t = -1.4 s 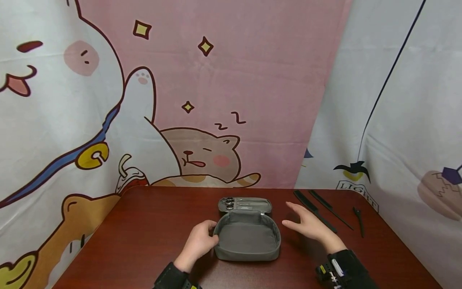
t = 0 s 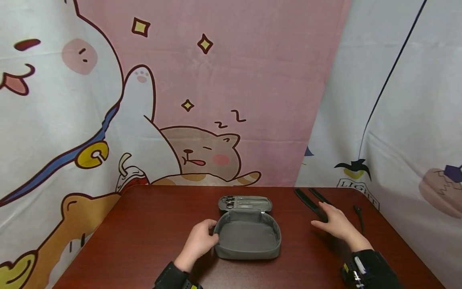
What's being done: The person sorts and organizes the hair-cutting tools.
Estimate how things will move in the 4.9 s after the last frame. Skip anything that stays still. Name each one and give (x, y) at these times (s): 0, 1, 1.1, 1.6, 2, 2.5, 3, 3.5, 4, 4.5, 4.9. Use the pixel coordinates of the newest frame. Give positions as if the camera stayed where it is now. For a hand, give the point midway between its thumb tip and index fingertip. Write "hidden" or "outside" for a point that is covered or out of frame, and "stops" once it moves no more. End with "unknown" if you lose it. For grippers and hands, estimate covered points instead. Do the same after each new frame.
wide black handled comb: (315, 209) (316, 209) (316, 209) (315, 209) (314, 208) (309, 206) (303, 199) (292, 190) (283, 184) (277, 182) (273, 182)
right hand: (319, 214) (329, 220) (330, 220) (331, 221) (331, 221) (332, 221) (325, 216) (312, 210) (301, 206) (291, 206) (285, 207)

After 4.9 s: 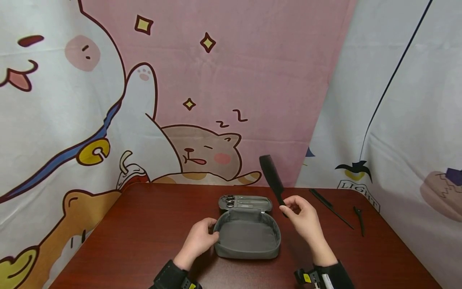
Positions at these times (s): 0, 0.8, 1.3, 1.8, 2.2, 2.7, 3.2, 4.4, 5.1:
wide black handled comb: (274, 182) (264, 186) (260, 189) (257, 191) (255, 192) (254, 195) (253, 196) (252, 201) (252, 214)
left hand: (220, 229) (233, 207) (250, 199) (258, 198) (258, 200) (258, 201) (256, 200) (252, 204) (249, 217)
right hand: (285, 207) (273, 211) (269, 213) (266, 215) (264, 216) (262, 218) (265, 216) (278, 221) (279, 227)

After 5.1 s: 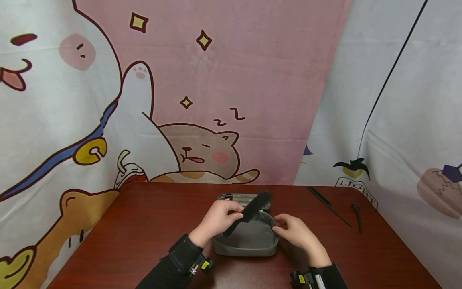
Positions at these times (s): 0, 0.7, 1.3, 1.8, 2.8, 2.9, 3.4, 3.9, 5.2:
wide black handled comb: (249, 213) (248, 224) (248, 229) (248, 232) (249, 235) (249, 235) (250, 237) stops
left hand: (247, 215) (245, 225) (245, 229) (246, 231) (247, 234) (247, 234) (247, 236) (247, 236) (244, 238)

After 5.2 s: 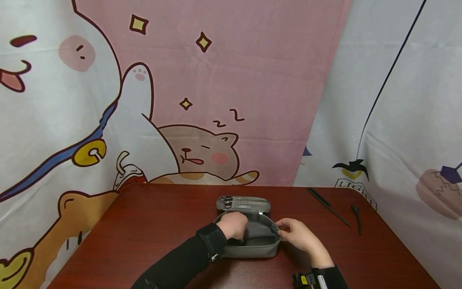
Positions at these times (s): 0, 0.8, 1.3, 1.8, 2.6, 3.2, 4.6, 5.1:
left hand: (244, 239) (243, 239) (244, 240) (246, 233) (234, 217) (224, 220) (217, 226) (217, 227)
right hand: (279, 232) (278, 224) (283, 220) (284, 216) (291, 208) (298, 206) (324, 210) (332, 208)

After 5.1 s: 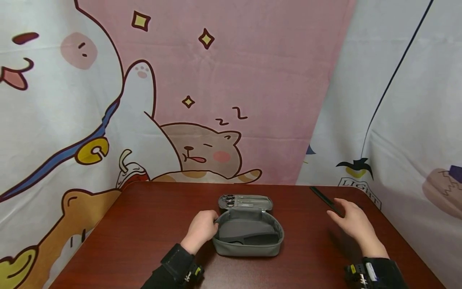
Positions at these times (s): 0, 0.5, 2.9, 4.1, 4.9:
thin black rat-tail comb: (330, 205) (330, 205) hidden (330, 200) (315, 189)

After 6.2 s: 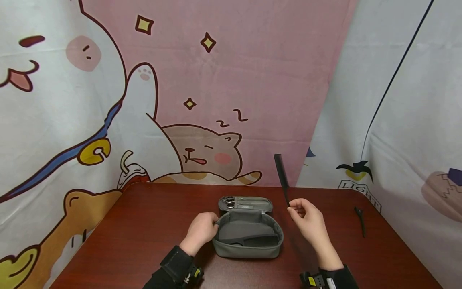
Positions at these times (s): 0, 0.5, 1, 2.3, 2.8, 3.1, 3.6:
thin black rat-tail comb: (285, 189) (279, 191) (274, 192) (255, 203) (251, 205) stops
left hand: (220, 228) (222, 217) (233, 204) (252, 200) (254, 205) stops
right hand: (293, 208) (287, 210) (281, 211) (263, 221) (260, 224) stops

